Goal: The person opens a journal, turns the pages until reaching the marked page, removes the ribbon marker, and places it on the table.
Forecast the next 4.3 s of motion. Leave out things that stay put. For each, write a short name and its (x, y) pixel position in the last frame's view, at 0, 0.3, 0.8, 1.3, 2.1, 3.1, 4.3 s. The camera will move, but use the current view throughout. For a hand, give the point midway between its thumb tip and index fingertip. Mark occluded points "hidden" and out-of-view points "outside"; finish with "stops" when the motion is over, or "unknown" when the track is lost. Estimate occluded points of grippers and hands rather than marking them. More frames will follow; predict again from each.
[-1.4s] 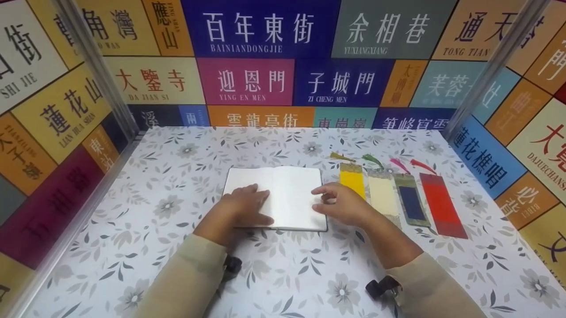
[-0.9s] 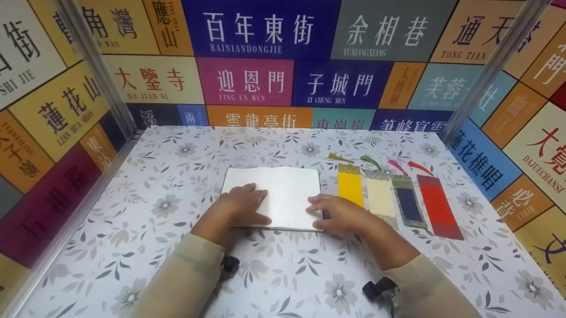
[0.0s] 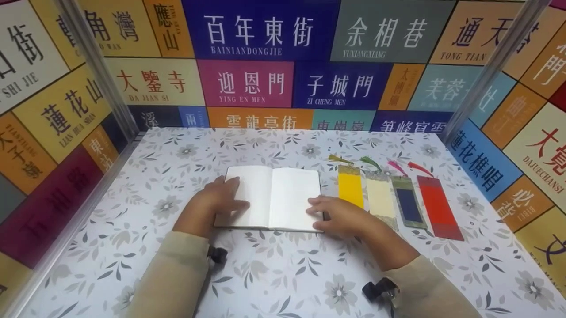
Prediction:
grey journal with white pages: (271, 198) (271, 198) (271, 197) (273, 195) (283, 194) (292, 195) (298, 193)
left hand: (248, 186) (247, 187) (247, 181) (253, 170) (270, 167) (289, 171) (301, 193)
right hand: (316, 214) (317, 214) (317, 214) (317, 214) (317, 215) (305, 169) (314, 178)

